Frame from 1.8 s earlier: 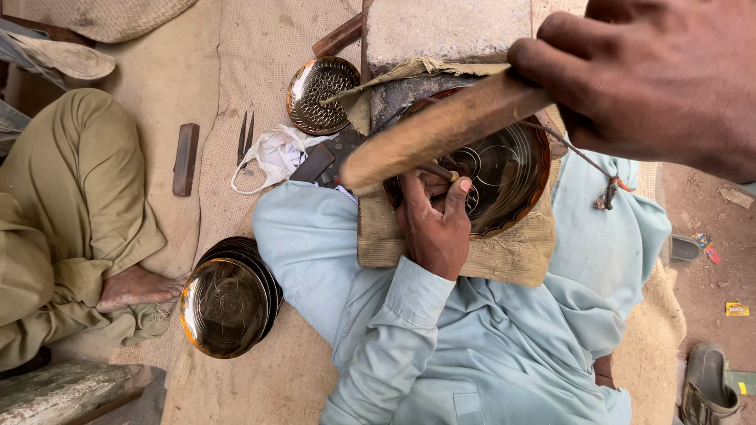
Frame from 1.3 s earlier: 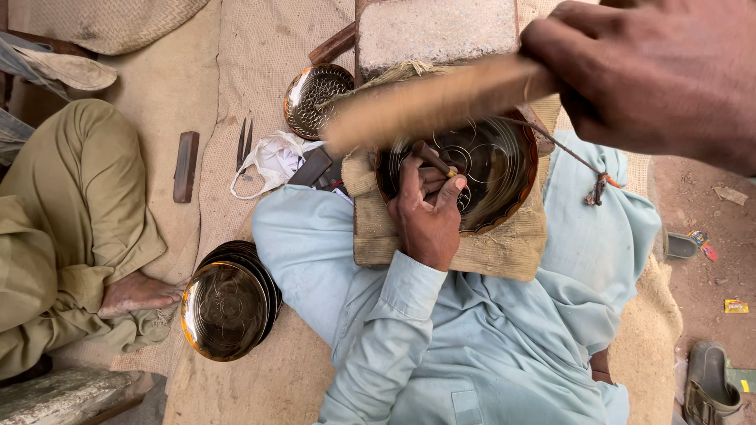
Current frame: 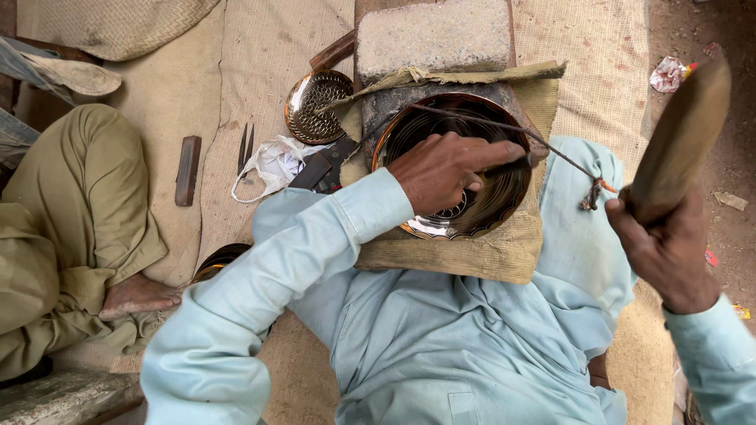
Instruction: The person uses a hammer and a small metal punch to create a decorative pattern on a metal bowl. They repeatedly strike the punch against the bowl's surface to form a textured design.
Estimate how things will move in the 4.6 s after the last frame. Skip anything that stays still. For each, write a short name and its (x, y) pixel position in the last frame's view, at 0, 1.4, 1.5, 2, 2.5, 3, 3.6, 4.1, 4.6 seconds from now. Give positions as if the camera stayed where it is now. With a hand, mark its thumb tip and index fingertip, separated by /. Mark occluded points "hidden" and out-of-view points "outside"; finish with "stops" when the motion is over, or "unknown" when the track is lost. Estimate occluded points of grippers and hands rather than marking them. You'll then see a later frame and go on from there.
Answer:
wooden mallet stick: (678, 144) (433, 135) (454, 128) (530, 63) (616, 175) (561, 257) (557, 107) (539, 139) (446, 95)
small metal punch: (515, 162) (424, 175) (424, 170) (444, 156) (489, 163) (500, 203) (364, 176) (414, 184) (416, 187)
left hand: (472, 182)/(517, 151) (449, 180)/(424, 168) (449, 181)/(422, 165) (461, 173)/(441, 131) (465, 183)/(496, 143) (471, 198)/(534, 197) (382, 199)/(366, 164) (442, 205)/(419, 169) (444, 195)/(411, 174)
right hand: (609, 207)/(639, 182) (545, 133)/(513, 88) (561, 128)/(540, 87) (591, 146)/(602, 100) (603, 221)/(632, 192) (553, 296)/(589, 270) (529, 183)/(554, 165) (542, 206)/(563, 159) (542, 144)/(537, 94)

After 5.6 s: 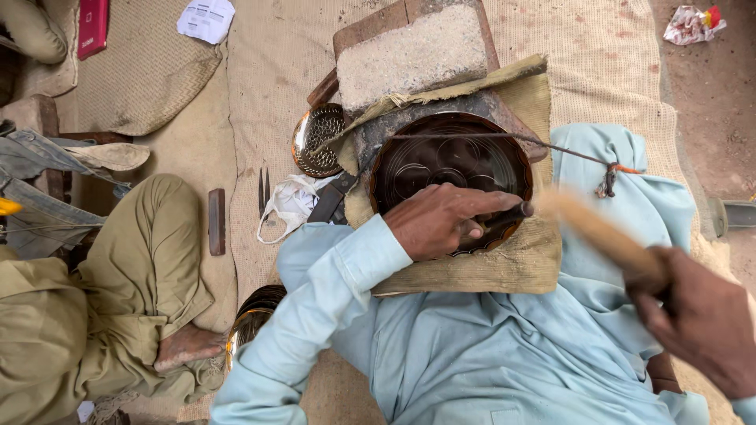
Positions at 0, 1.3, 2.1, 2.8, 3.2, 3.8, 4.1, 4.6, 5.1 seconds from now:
wooden mallet stick: (605, 240) (496, 159) (583, 171) (633, 251) (643, 228) (527, 157) (422, 88) (513, 139) (592, 115)
small metal punch: (506, 216) (429, 204) (464, 189) (510, 202) (516, 200) (433, 195) (431, 193) (453, 183) (473, 177)
left hand: (478, 235)/(519, 195) (454, 209)/(420, 188) (470, 205)/(464, 159) (492, 225)/(537, 188) (480, 216)/(529, 183) (458, 199)/(431, 187) (457, 197)/(435, 192) (464, 200)/(447, 162) (468, 198)/(467, 157)
right hand: (625, 286)/(651, 261) (593, 176)/(579, 127) (656, 208)/(650, 155) (612, 311)/(650, 283) (624, 273)/(663, 252) (603, 176)/(589, 125) (540, 142)/(527, 93) (593, 162)/(582, 107) (633, 191)/(630, 141)

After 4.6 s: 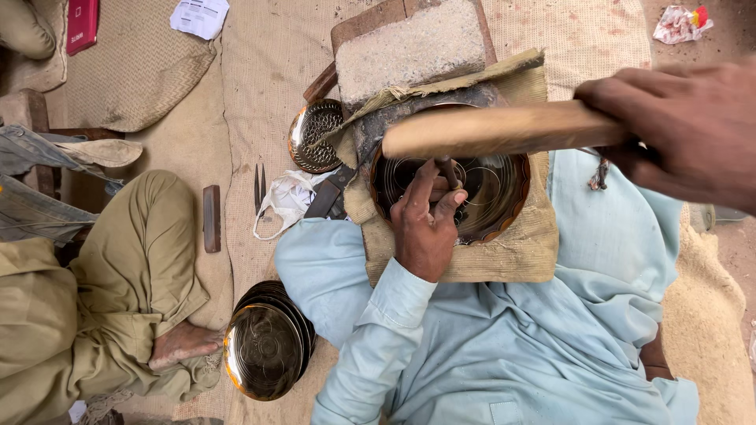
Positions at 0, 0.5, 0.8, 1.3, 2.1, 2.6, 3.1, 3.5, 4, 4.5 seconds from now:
wooden mallet stick: (510, 130) (589, 105) (606, 186) (637, 225) (624, 108) (486, 121) (490, 99) (593, 120) (628, 193) (605, 191)
small metal punch: (450, 175) (470, 168) (487, 175) (510, 188) (472, 163) (428, 180) (442, 164) (479, 162) (505, 178) (507, 185)
left hand: (461, 191)/(444, 154) (465, 189)/(464, 148) (475, 196)/(502, 154) (485, 205)/(529, 173) (463, 189)/(472, 146) (451, 183)/(427, 177) (459, 182)/(439, 146) (466, 184)/(477, 144) (480, 192)/(518, 160) (473, 197)/(526, 168)
right hand: (590, 152)/(578, 97) (629, 181)/(626, 131) (635, 227)/(666, 187) (624, 275)/(660, 242) (641, 188)/(629, 145) (602, 103)/(565, 56) (595, 116)/(589, 61) (635, 166)/(654, 122) (632, 233)/(665, 203) (635, 216)/(661, 195)

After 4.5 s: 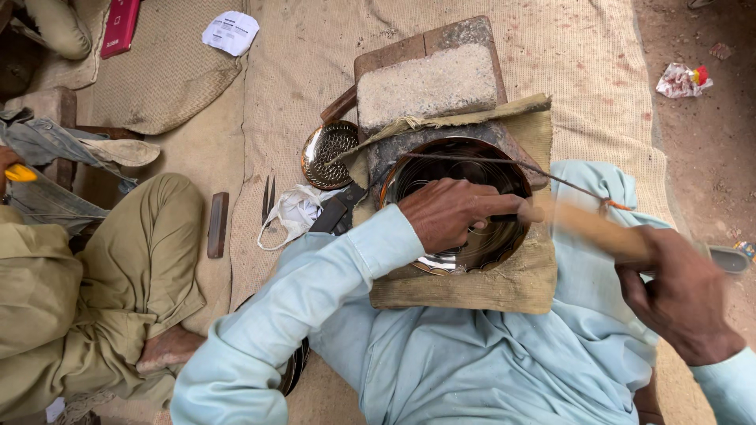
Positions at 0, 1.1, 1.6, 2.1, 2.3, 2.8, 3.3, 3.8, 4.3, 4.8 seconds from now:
wooden mallet stick: (597, 231) (523, 156) (514, 168) (523, 160) (547, 162) (460, 172) (425, 160) (504, 144) (608, 262) (615, 241)
small metal punch: (506, 216) (417, 174) (443, 192) (460, 191) (469, 194) (434, 209) (429, 210) (452, 195) (493, 218) (462, 201)
large dark metal bowl with circle pattern: (456, 205) (456, 201) (446, 194) stops
left hand: (473, 225)/(524, 203) (440, 208)/(423, 167) (455, 207)/(441, 172) (450, 211)/(455, 172) (448, 218)/(467, 179) (450, 222)/(428, 192) (447, 221)/(425, 191) (457, 216)/(450, 180) (465, 235)/(501, 200) (457, 227)/(470, 179)
right hand: (623, 257)/(648, 240) (528, 221)/(547, 194) (574, 201)/(568, 157) (571, 203)/(583, 168) (571, 212)/(592, 184) (546, 178)/(537, 142) (522, 166)/(510, 127) (581, 200)/(580, 168) (588, 305)/(614, 282) (604, 291)/(636, 259)

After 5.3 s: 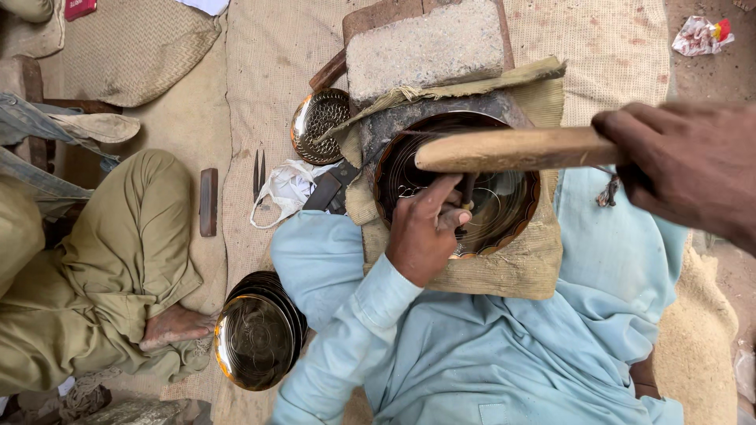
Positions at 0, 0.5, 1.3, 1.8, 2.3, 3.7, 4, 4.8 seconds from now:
wooden mallet stick: (526, 150) (434, 149) (481, 150) (583, 196) (653, 289) (467, 151) (449, 135) (622, 134)
small metal punch: (468, 192) (428, 202) (454, 195) (488, 201) (527, 239) (445, 202) (442, 196) (421, 185)
left hand: (464, 214)/(464, 167) (458, 218)/(432, 201) (467, 211)/(447, 177) (475, 222)/(504, 178) (486, 238)/(547, 224) (470, 211)/(444, 193) (469, 214)/(449, 193) (447, 214)/(429, 173)
right hand: (612, 158)/(609, 106) (563, 148)/(542, 104) (590, 161)/(583, 113) (640, 247)/(652, 214) (615, 301)/(641, 275) (579, 120)/(540, 81) (588, 134)/(554, 84) (666, 178)/(676, 138)

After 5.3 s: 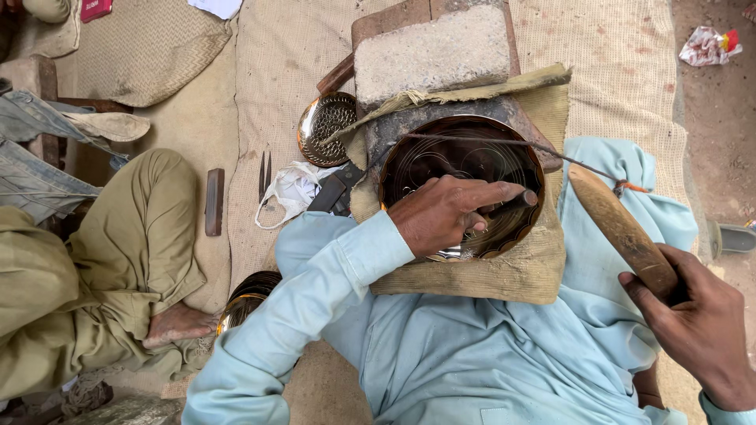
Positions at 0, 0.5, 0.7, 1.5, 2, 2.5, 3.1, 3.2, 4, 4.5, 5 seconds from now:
wooden mallet stick: (624, 234) (674, 195) (673, 183) (451, 120) (497, 95) (574, 197) (607, 280) (654, 291) (543, 116) (462, 166) (577, 208)
small metal punch: (509, 204) (513, 206) (511, 207) (423, 202) (442, 197) (482, 205) (507, 232) (508, 235) (454, 183) (422, 207) (504, 213)
left hand: (484, 227)/(521, 187) (480, 225)/(520, 190) (478, 224)/(518, 188) (450, 221)/(423, 195) (458, 218)/(438, 177) (467, 223)/(487, 180) (472, 236)/(527, 221) (471, 236)/(528, 224) (455, 209)/(447, 167) (447, 217)/(420, 201) (468, 230)/(512, 203)
right hand: (623, 282)/(654, 251) (636, 244)/(667, 226) (634, 246)/(664, 225) (607, 146)/(564, 104) (590, 165)/(580, 117) (631, 239)/(633, 196) (600, 328)/(639, 304) (597, 326)/(637, 306) (615, 186)/(594, 140) (570, 154)/(544, 121) (593, 273)/(613, 228)

